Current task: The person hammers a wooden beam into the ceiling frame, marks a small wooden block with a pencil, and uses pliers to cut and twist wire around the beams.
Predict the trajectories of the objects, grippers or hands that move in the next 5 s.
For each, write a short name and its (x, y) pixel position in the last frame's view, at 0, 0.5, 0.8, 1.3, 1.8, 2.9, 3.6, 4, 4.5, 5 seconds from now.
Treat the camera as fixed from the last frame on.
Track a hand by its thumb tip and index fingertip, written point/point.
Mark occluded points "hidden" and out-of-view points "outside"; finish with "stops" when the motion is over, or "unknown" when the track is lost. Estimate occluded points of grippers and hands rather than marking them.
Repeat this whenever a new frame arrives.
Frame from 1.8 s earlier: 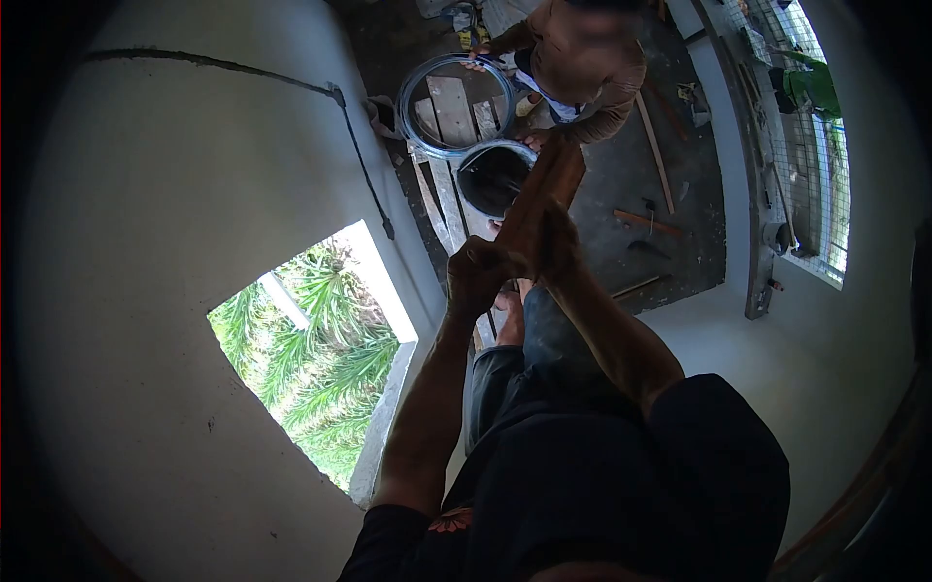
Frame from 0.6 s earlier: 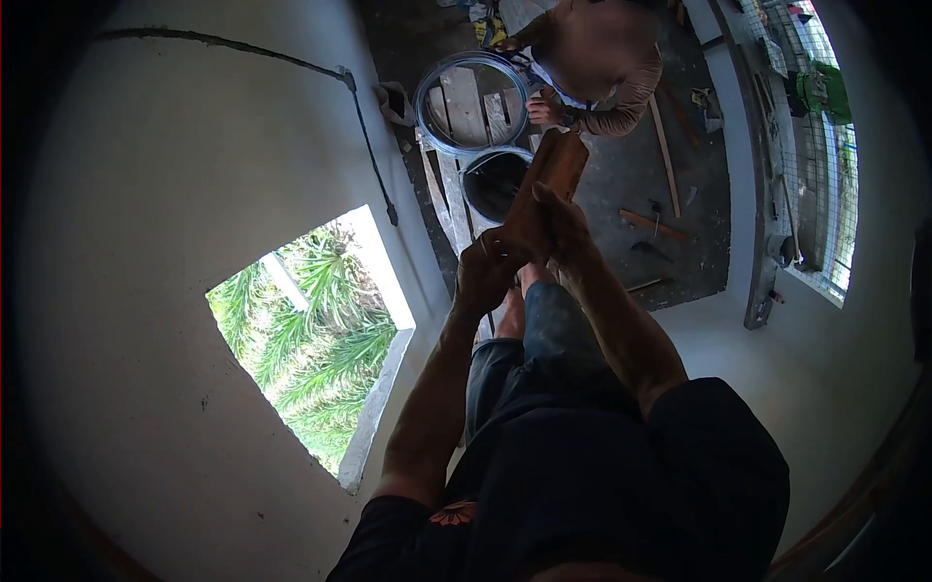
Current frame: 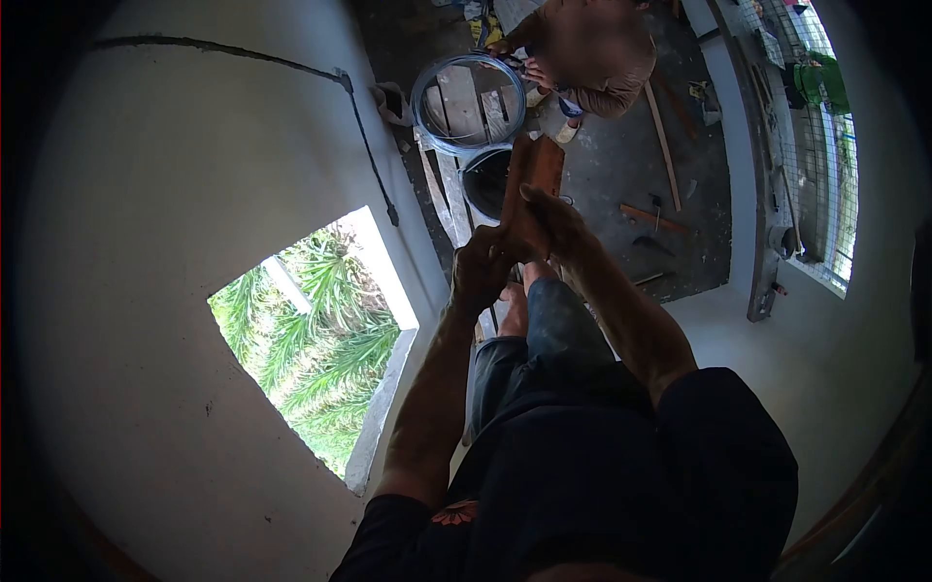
reddish-brown wooden block: (530, 196) (539, 196) (565, 207) (554, 201) (554, 181) (520, 303) (518, 314) (551, 316) (558, 315) (561, 315)
pencil: (484, 245) (477, 248) (482, 258) (491, 249) (500, 239) (488, 286) (488, 311) hidden hidden hidden
left hand: (513, 249)/(505, 230) (519, 249)/(502, 237) (527, 268)/(515, 247) (532, 264)/(506, 235) (488, 242)/(488, 240) (512, 310)/(500, 286) (502, 315)/(496, 302) (494, 318)/(498, 317) (507, 318)/(509, 313) (509, 320)/(512, 314)
right hand: (527, 187)/(517, 195) (569, 179)/(538, 174) (640, 164)/(589, 139) (581, 180)/(544, 184) (571, 172)/(535, 179) (535, 332)/(537, 292) (527, 330)/(534, 299) (529, 325)/(528, 295) (516, 309)/(520, 281) (534, 325)/(532, 297)

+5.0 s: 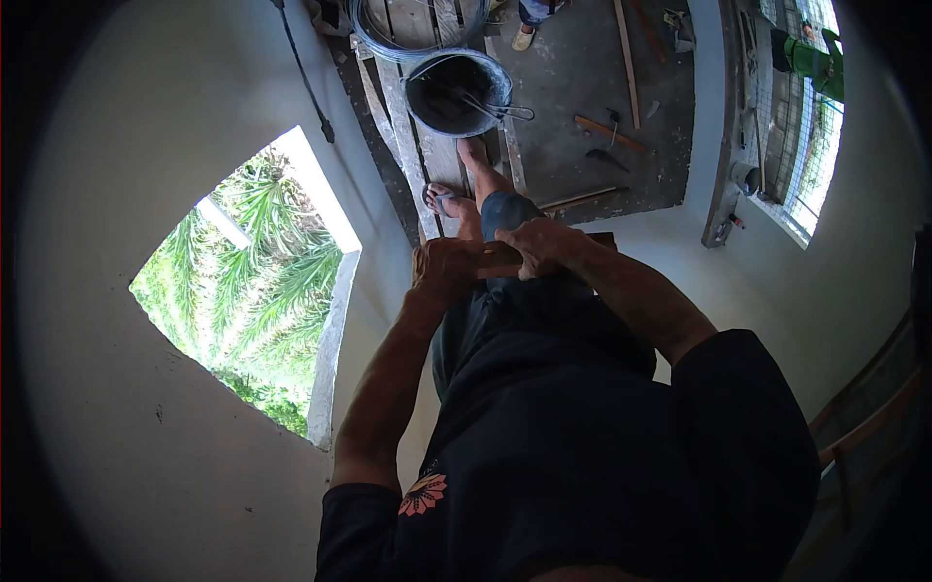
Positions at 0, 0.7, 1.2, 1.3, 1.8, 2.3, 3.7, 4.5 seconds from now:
reddish-brown wooden block: (533, 253) (544, 250) (545, 248) (544, 248) (538, 234) (570, 88) (596, 89) (608, 43)
pencil: hidden (425, 164) (413, 171) (414, 172) (360, 145) (372, 36) (411, 113) (216, 365)
length of thin metal wire: hidden hidden hidden hidden hidden hidden (457, 63) (322, 64)
left hand: (471, 261)/(475, 253) (414, 169)/(414, 173) (402, 178)/(399, 178) (403, 179)/(400, 179) (382, 148)/(370, 162) (398, 34)/(405, 45) (409, 111)/(407, 114) (226, 335)/(238, 357)
right hand: (502, 266)/(497, 230) (454, 208)/(464, 170) (457, 203)/(466, 164) (457, 203)/(465, 163) (519, 238)/(511, 197) (549, 68)/(565, 59) (584, 82)/(589, 66) outside/(479, 5)

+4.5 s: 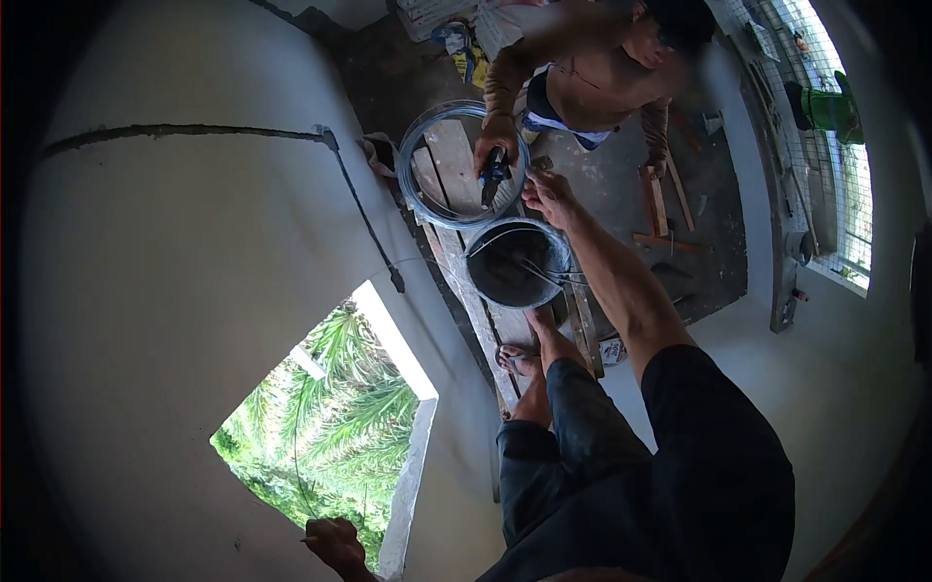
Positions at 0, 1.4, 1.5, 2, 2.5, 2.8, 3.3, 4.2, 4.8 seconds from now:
left hand: (316, 520)/(327, 535) outside outside outside outside outside outside unknown

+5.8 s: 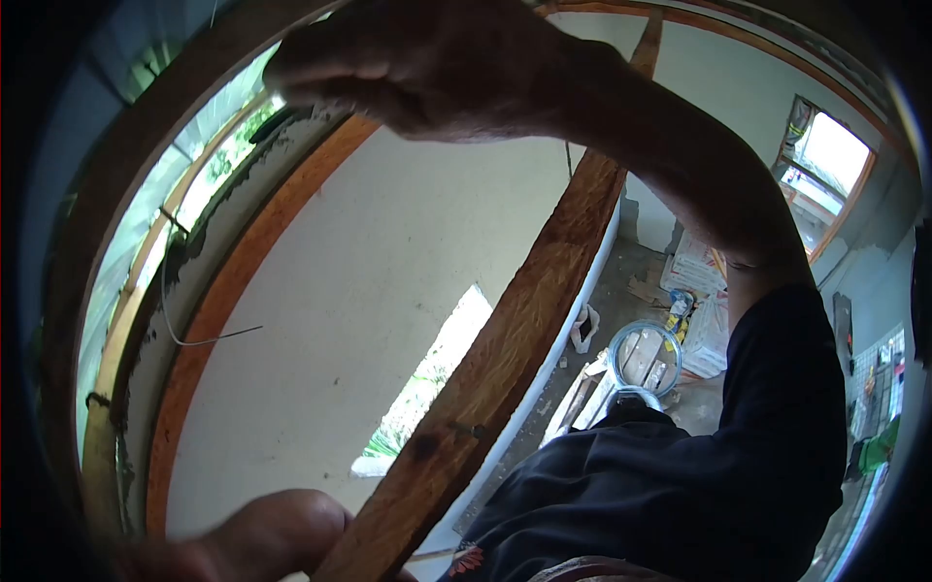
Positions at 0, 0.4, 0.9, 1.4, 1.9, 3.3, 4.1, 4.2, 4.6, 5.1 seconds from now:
length of thin metal wire: (240, 124) (242, 154) (298, 183) (228, 135) (233, 102) (198, 182) (204, 172) (199, 193) (191, 202) (207, 200)
short weathered wooden batten: (146, 313) (146, 313) (146, 313) (141, 329) (125, 392) (116, 447) stops
right hand: (309, 83)/(335, 72) (348, 106)/(316, 96) (375, 122)/(355, 114) (262, 101)/(263, 96) (259, 92)/(255, 83) (200, 192)/(201, 193) (285, 132)/(285, 138) (287, 142)/(290, 150) (304, 176)/(301, 155) (313, 221)/(323, 216)

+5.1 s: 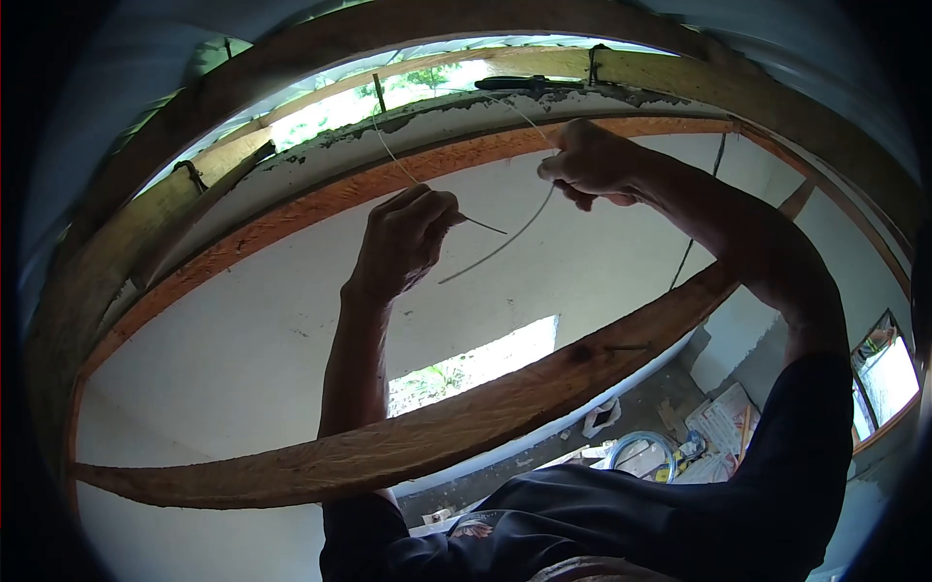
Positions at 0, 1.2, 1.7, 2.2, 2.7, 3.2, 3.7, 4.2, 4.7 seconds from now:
length of thin metal wire: (488, 99) (546, 121) (526, 124) (519, 124) (536, 131) (500, 148) (464, 154) (453, 157) (450, 152)
left hand: (462, 216)/(449, 212) (440, 217)/(430, 213) (433, 225)/(421, 221) (394, 233)/(380, 223) (603, 234)/(624, 221) (589, 268)/(585, 261) (569, 278)/(568, 273) (573, 272)/(570, 270) (567, 271)/(563, 266)
right hand: (548, 173)/(558, 175) (662, 318)/(659, 289) (618, 346)/(612, 309) (615, 371)/(609, 326) (608, 379)/(612, 328) (588, 355)/(611, 353) (635, 304)/(632, 294) (627, 386)/(647, 391) (639, 393)/(616, 349)

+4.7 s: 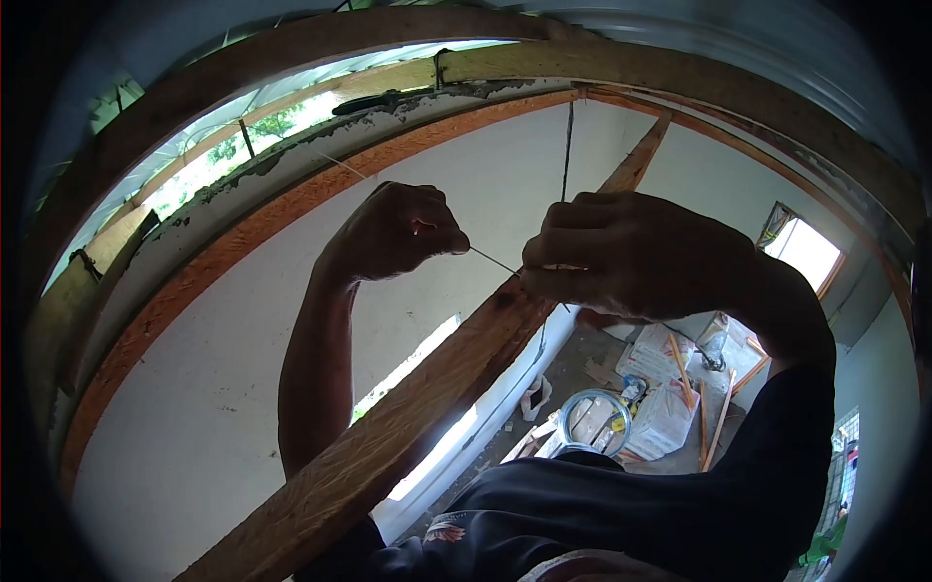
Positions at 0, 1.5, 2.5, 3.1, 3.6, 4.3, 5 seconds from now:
length of thin metal wire: (338, 163) (321, 171) (312, 170) (340, 162) (334, 163) (363, 152) (321, 162)
left hand: (464, 244)/(458, 242) (464, 250)/(457, 249) (459, 248)/(452, 245) (459, 246)/(451, 241) (452, 247)/(445, 242) (454, 243)/(446, 234) (247, 153)/(218, 148)
right hand: (569, 318)/(534, 283) (575, 291)/(559, 258) (556, 271)/(531, 251) (550, 305)/(568, 291) (555, 261)/(543, 243) (536, 274)/(577, 276) (464, 206)/(448, 184)

